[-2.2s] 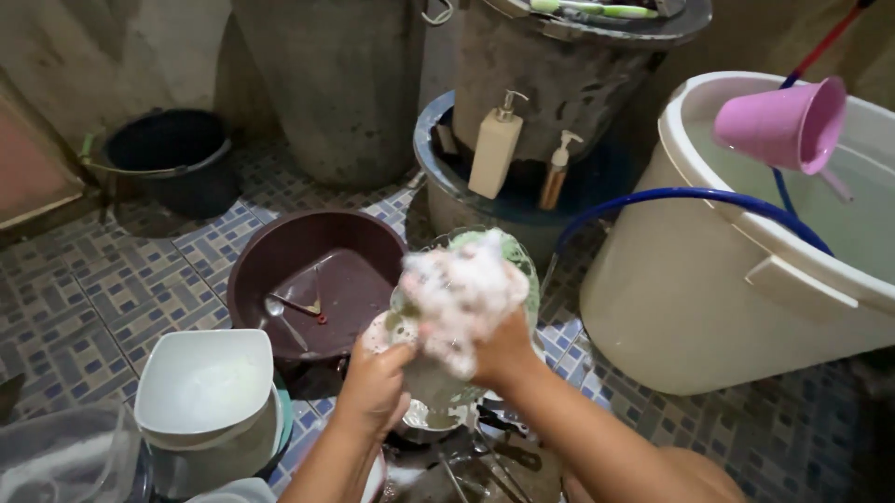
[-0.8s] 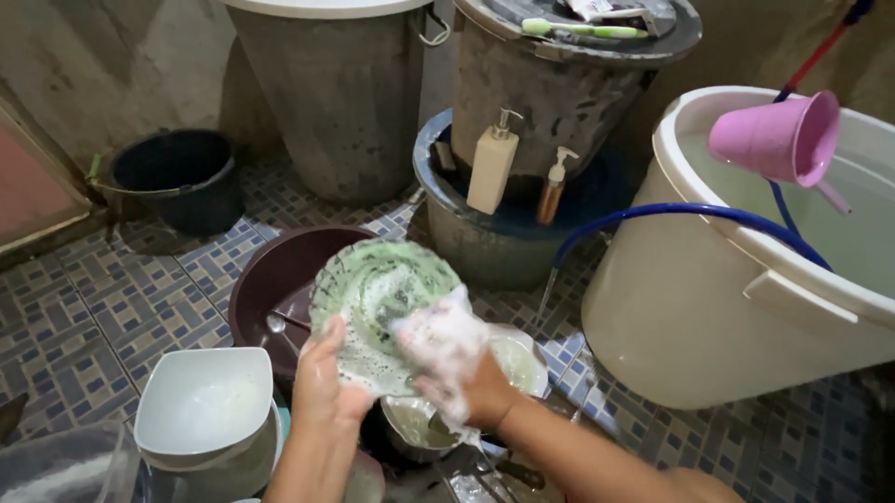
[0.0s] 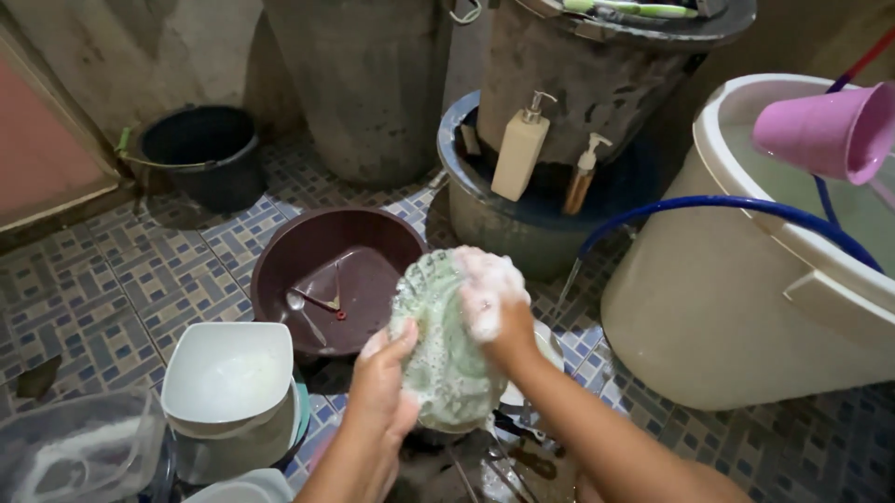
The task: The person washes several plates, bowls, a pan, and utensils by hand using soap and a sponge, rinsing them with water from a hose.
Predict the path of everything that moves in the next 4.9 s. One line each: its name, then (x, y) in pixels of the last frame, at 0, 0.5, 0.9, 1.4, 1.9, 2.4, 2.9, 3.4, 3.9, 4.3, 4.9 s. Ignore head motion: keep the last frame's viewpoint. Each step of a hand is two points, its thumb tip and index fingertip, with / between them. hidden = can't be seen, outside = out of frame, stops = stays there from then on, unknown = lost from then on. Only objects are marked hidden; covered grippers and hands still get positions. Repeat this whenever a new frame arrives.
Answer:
green glass plate: (447, 340) (445, 348) (378, 302) (392, 338) (346, 355) (158, 489) outside outside outside outside outside
soapy sponge: (489, 286) (473, 288) (448, 326) (450, 265) (384, 294) (254, 387) (253, 447) (292, 451) (303, 460) (286, 481) (247, 447)
left hand: (408, 321)/(422, 307) (410, 325)/(424, 312) (319, 305)/(336, 284) (342, 337)/(360, 319) (252, 439)/(262, 401) outside outside outside outside outside outside/(225, 492)
right hand: (457, 301)/(452, 263) (450, 314)/(442, 270) (418, 363)/(412, 307) (435, 259)/(427, 232) (370, 303)/(358, 288) (229, 437)/(221, 408) (241, 456)/(247, 439) (280, 461)/(284, 446) (287, 474)/(299, 454) outside/(282, 472) (244, 449)/(251, 439)

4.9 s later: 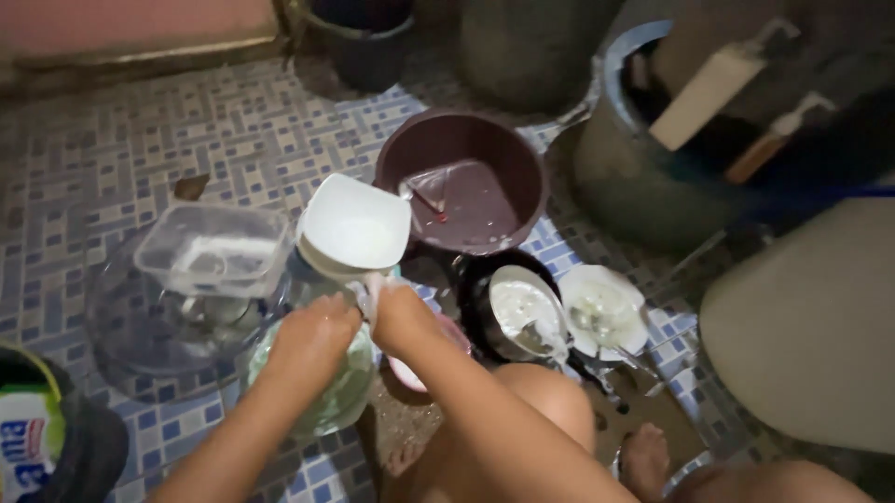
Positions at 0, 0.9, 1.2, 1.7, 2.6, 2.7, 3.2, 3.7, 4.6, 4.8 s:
soapy sponge: (368, 298) (649, 283) (661, 315) (635, 355) (670, 325) (676, 325) (711, 372) (708, 346) (698, 169) (663, 141)
white scalloped plate: (603, 310) (603, 310) (607, 312) (579, 327) (613, 294) (617, 293) (650, 332) (640, 315) (622, 258) (616, 263)
left hand: (341, 332)/(346, 325) (583, 284)/(589, 283) (582, 290)/(591, 270) (558, 282)/(559, 267) (576, 265)/(584, 251) (584, 262)/(588, 250) (657, 285)/(649, 269) (652, 271)/(665, 267) (574, 218)/(576, 217) (558, 229)/(568, 225)
right hand: (366, 297)/(371, 292) (662, 300)/(656, 295) (661, 328)/(658, 325) (618, 358)/(622, 357) (662, 318)/(666, 313) (670, 315)/(672, 311) (698, 364)/(698, 358) (692, 344)/(687, 336) (684, 181)/(689, 177) (663, 149)/(677, 151)

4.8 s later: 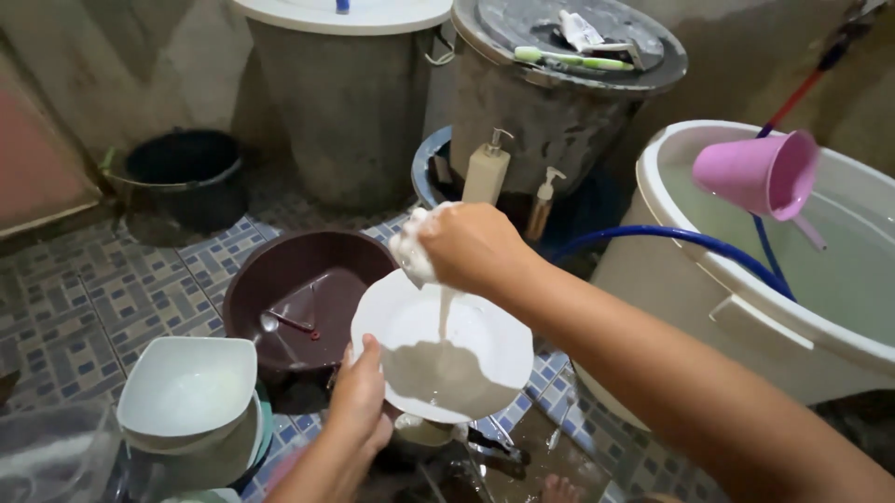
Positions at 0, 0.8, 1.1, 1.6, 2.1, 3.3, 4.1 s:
soapy sponge: (414, 247) (474, 319) (451, 345) (468, 348) (470, 327) (414, 384) (453, 338)
white scalloped plate: (442, 345) (468, 357) (432, 325) (418, 323) (431, 341) (437, 357) (453, 375)
left hand: (371, 336)/(388, 325) (401, 330)/(413, 320) (371, 322)/(386, 313) (361, 320)/(379, 307) (366, 330)/(382, 313) (358, 334)/(377, 311) (377, 332)/(400, 316)
right hand: (414, 254)/(429, 252) (455, 344)/(454, 298) (448, 384)/(432, 324) (462, 389)/(439, 350) (446, 367)/(447, 315) (415, 426)/(394, 365) (429, 365)/(431, 310)

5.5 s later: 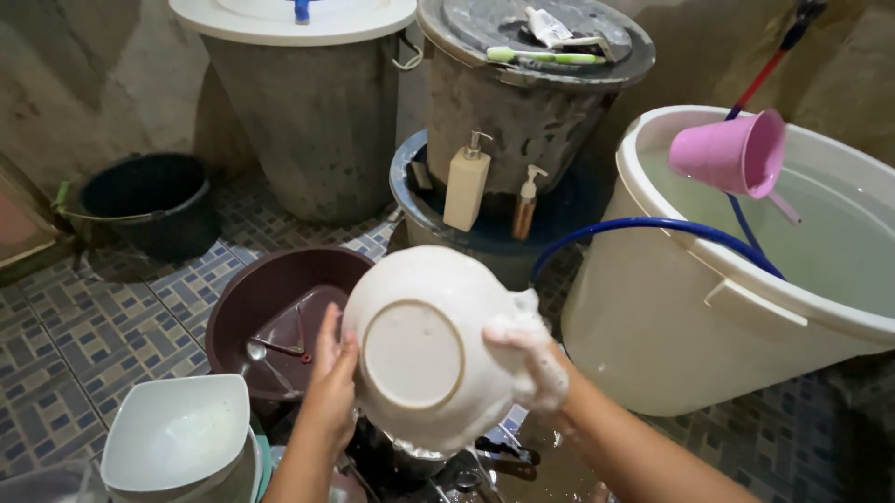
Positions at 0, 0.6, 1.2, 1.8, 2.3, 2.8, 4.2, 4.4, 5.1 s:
soapy sponge: (526, 335) (477, 302) (467, 303) (393, 368) (382, 348) (383, 342) (214, 422) (193, 491) outside
white scalloped plate: (434, 347) (438, 351) (431, 374) (374, 326) (369, 351) (343, 365) outside outside outside
left hand: (348, 333)/(345, 306) (408, 364)/(419, 348) (402, 370)/(411, 352) (314, 349)/(338, 326) (307, 354)/(334, 332) (288, 374)/(318, 352) outside outside outside
right hand: (493, 332)/(476, 305) (439, 331)/(447, 288) (444, 329)/(431, 302) (374, 402)/(349, 368) (382, 385)/(358, 331) (372, 385)/(352, 335) (201, 458)/(209, 414) outside/(204, 477) outside

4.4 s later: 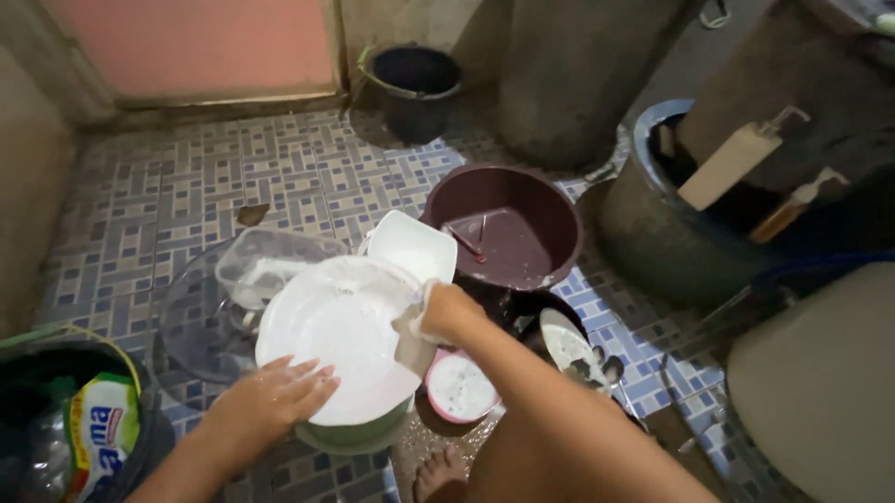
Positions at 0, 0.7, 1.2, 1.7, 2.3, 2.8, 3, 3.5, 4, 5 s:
soapy sponge: (421, 310) (409, 383) (418, 393) (411, 382) (469, 352) (460, 391) (457, 416) (516, 357) (598, 349) (578, 292)
white scalloped plate: (344, 340) (338, 399) (346, 400) (346, 388) (361, 355) stops
left hand: (301, 403)/(334, 376) (295, 459)/(324, 434) (303, 456)/(333, 431) (313, 468)/(333, 436) (423, 402)/(432, 386) (427, 400)/(431, 396) (429, 402)/(434, 398) (487, 355)/(518, 324) (576, 337)/(581, 332) (555, 292)/(563, 286)
right hand: (400, 328)/(427, 307) (408, 391)/(409, 378) (415, 394)/(415, 388) (421, 387)/(421, 381) (483, 371)/(476, 350) (462, 402)/(456, 390) (460, 423)/(457, 422) (510, 372)/(507, 354) (601, 386)/(605, 366) (611, 420)/(619, 423)

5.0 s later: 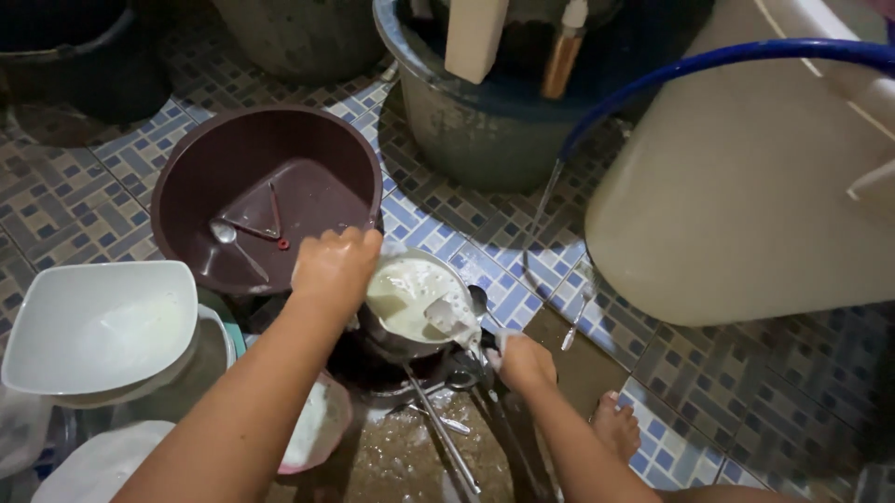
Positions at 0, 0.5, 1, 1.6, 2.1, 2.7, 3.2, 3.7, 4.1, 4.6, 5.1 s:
soapy sponge: (383, 251) (402, 247) (408, 247) (412, 250) (412, 253) (452, 247) (457, 242) (463, 248) (473, 256) (473, 258) (464, 272)
metal saucepan with black handle: (415, 303) (446, 286) (453, 267) (465, 264) (490, 256) (531, 243) (532, 266) (572, 240) (515, 197) (524, 131) (425, 140)
left hand: (356, 265)/(362, 253) (366, 257)/(373, 248) (370, 261)/(378, 250) (377, 262)/(384, 254) (379, 266)/(388, 255) (431, 251)/(427, 248) (422, 255)/(428, 240) (426, 256)/(432, 247) (444, 262)/(438, 239) (422, 203)/(452, 236) (447, 231)/(466, 235)
right hand: (489, 352)/(499, 349) (504, 348)/(513, 347) (497, 336)/(506, 340) (496, 320)/(524, 335) (532, 331)/(544, 323) (538, 319)/(550, 313) (545, 325)/(550, 329) (560, 331)/(574, 308) (524, 289)/(552, 266) (498, 243)/(492, 246) (498, 249)/(478, 233)

